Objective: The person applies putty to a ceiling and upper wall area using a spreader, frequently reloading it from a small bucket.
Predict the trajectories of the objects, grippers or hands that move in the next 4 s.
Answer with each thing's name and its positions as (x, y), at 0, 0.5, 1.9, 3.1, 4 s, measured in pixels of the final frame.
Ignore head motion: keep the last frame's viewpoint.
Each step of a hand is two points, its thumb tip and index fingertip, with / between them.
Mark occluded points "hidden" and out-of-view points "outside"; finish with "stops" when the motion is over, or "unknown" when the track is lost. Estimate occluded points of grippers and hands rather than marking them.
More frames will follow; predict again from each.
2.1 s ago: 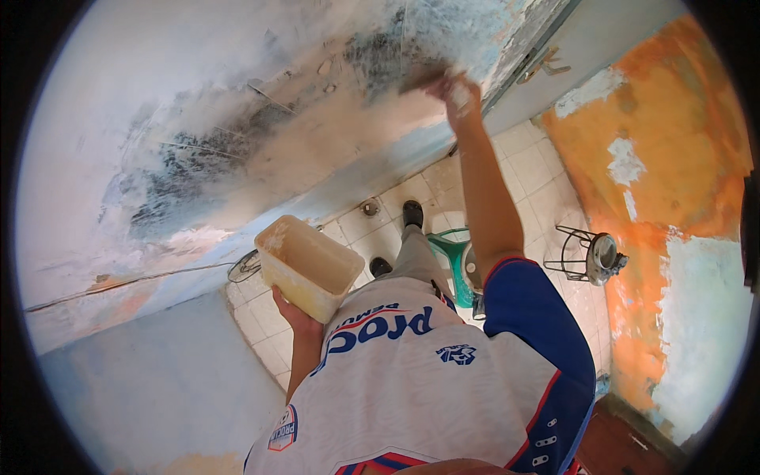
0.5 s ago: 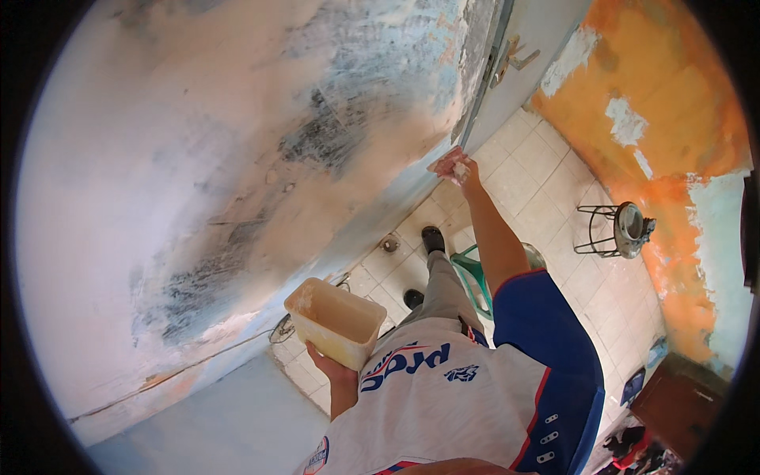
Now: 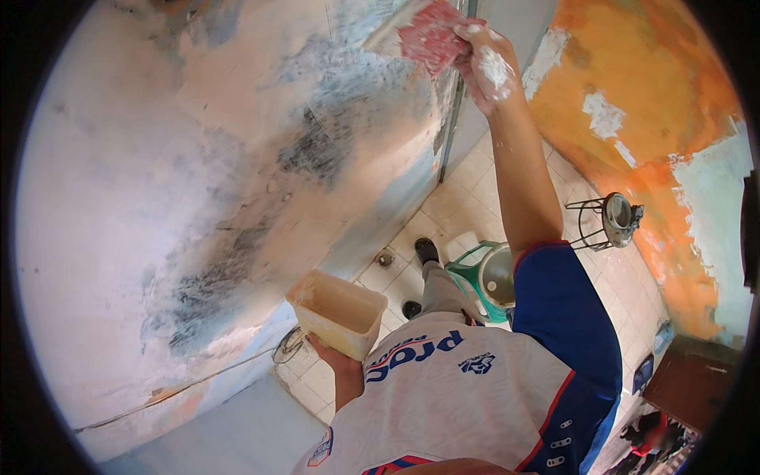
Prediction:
cream rectangular plastic putty tub: (337, 313) hidden (327, 323) (328, 377) (310, 388)
red putty spreader: (422, 34) (439, 130) (408, 153) (332, 434) (311, 450)
right hand: (467, 30)/(451, 36) (444, 126)/(435, 129) (461, 143)/(443, 113) (359, 413)/(332, 423) (331, 438)/(299, 445)

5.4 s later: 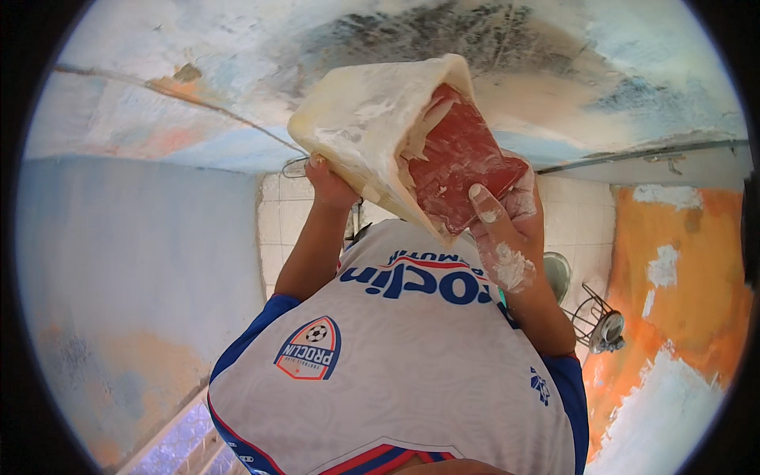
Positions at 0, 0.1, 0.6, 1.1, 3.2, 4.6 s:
cream rectangular plastic putty tub: (382, 140) (388, 130) (479, 139) (545, 143) (486, 173) (419, 187)
red putty spreader: (455, 160) (475, 152) (587, 164) (628, 178) (631, 122) (636, 105)
left hand: (309, 149)/(343, 112) (324, 139)/(355, 107) (428, 123)/(456, 114) (514, 126)/(533, 123) (443, 175)/(461, 155) (370, 193)/(394, 175)
right hand: (480, 186)/(484, 155) (500, 182)/(505, 152) (600, 182)/(596, 152) (637, 198)/(642, 186) (645, 115)/(641, 117) (661, 100)/(651, 99)

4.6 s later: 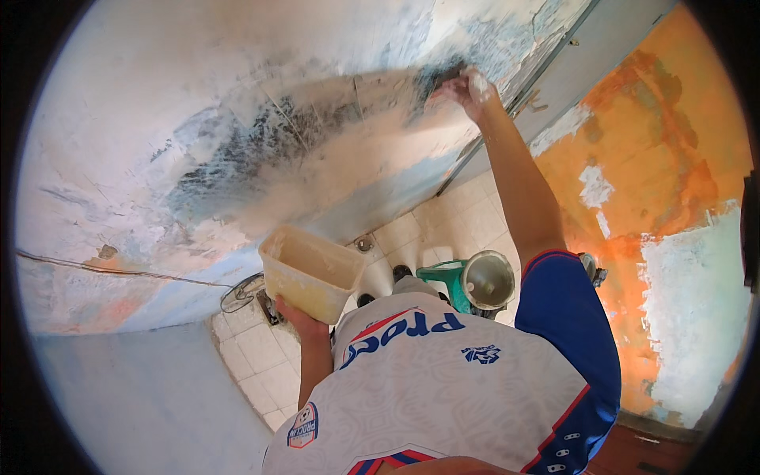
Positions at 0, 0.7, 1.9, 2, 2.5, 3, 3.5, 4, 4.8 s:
cream rectangular plastic putty tub: (311, 274) (307, 277) (303, 283) (302, 284) (302, 286) (305, 284) (307, 285) (311, 279) (324, 285)
red putty spreader: (446, 88) (442, 78) (434, 78) (441, 39) (432, 70) (421, 115) (430, 146) (448, 116) (423, 166)
right hand: (464, 65)/(456, 72) (467, 61)/(461, 63) (452, 61)/(440, 66) (472, 29)/(458, 34) (458, 63)/(448, 66) (440, 107)/(433, 108) (443, 129)/(437, 136) (459, 105)/(452, 112) (436, 148)/(428, 154)

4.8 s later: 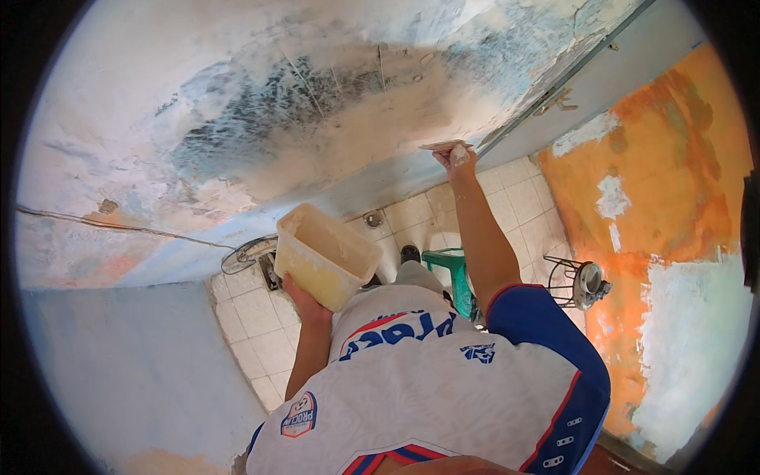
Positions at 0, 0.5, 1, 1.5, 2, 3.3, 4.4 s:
cream rectangular plastic putty tub: (325, 256) (328, 258) (328, 270) (329, 252) (322, 267) (329, 283) (326, 254)
red putty spreader: (444, 147) (479, 63) (429, 160) (466, 28) (418, 168) (445, 113) (484, 24)
left hand: (287, 273)/(303, 252) (287, 275)/(303, 254) (287, 282)/(304, 265) (289, 264)/(306, 246) (283, 284)/(298, 265) (288, 297)/(303, 279) (285, 269)/(302, 248)
right hand: (460, 131)/(451, 136) (497, 64)/(483, 70) (435, 155)/(430, 157) (501, 35)/(487, 31) (426, 162)/(419, 166) (460, 113)/(452, 116) (520, 19)/(502, 20)

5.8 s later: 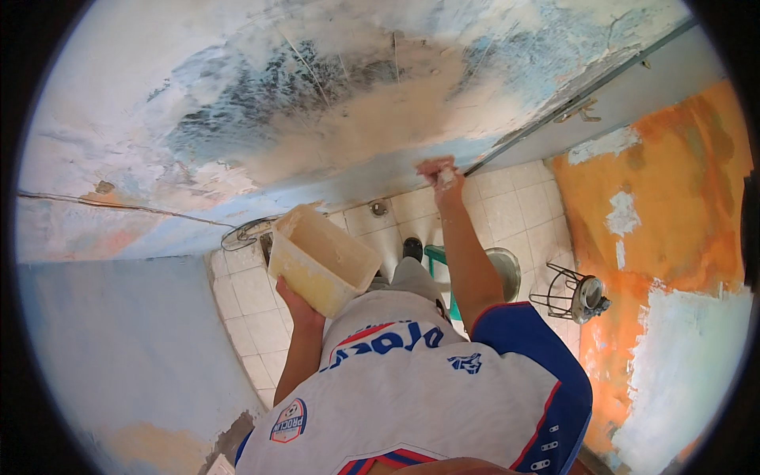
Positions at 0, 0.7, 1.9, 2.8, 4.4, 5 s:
cream rectangular plastic putty tub: (322, 260) (327, 257) (328, 260) (338, 253) (346, 246) (374, 226)
red putty spreader: (435, 166) (507, 38) (469, 142) (529, 106) (551, 59) (506, 155)
left hand: (280, 276)/(298, 255) (284, 270)/(304, 251) (285, 273)/(305, 253) (292, 261)/(313, 244) (308, 253)/(327, 234) (341, 238)/(356, 216)
right hand: (453, 160)/(435, 161) (545, 55)/(513, 43) (488, 141)/(467, 137) (550, 111)/(526, 102) (578, 50)/(567, 53) (522, 151)/(506, 155)

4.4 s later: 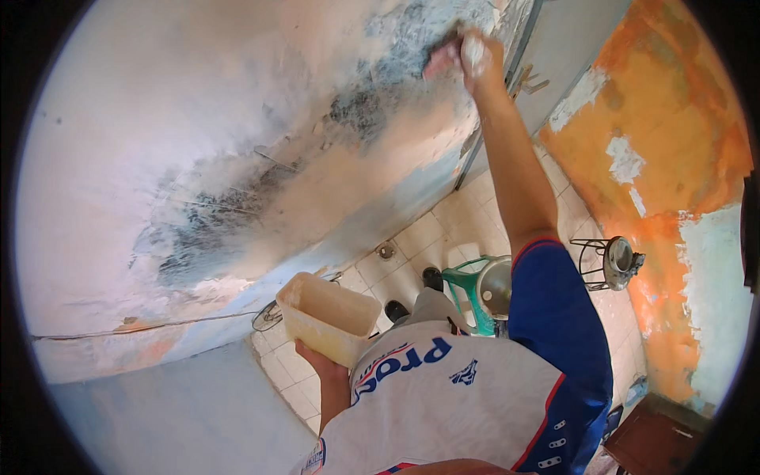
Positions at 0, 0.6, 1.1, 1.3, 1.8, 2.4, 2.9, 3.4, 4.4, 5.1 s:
cream rectangular plastic putty tub: (328, 318) (345, 294) (351, 287) (354, 275) (359, 287) (360, 270) (353, 285) (327, 277) (310, 315) (336, 281)
red putty spreader: (442, 57) (465, 167) (473, 60) (505, 25) (449, 176) (476, 105) (420, 148) (475, 44) (468, 157) (500, 12)
left hand: (295, 335)/(311, 312) (316, 316)/(328, 290) (328, 307)/(336, 280) (327, 295)/(337, 270) (327, 310)/(338, 287) (332, 292)/(345, 268) (327, 304)/(338, 278) (302, 305)/(312, 276) (287, 333)/(297, 306) (303, 297)/(318, 273)
right hand: (464, 30)/(456, 40) (479, 156)/(466, 166) (500, 55)/(482, 62) (542, 19)/(526, 18) (458, 168)/(450, 172) (494, 110)/(483, 107) (437, 137)/(430, 142) (506, 59)/(498, 59) (491, 151)/(478, 156) (546, 15)/(533, 11)

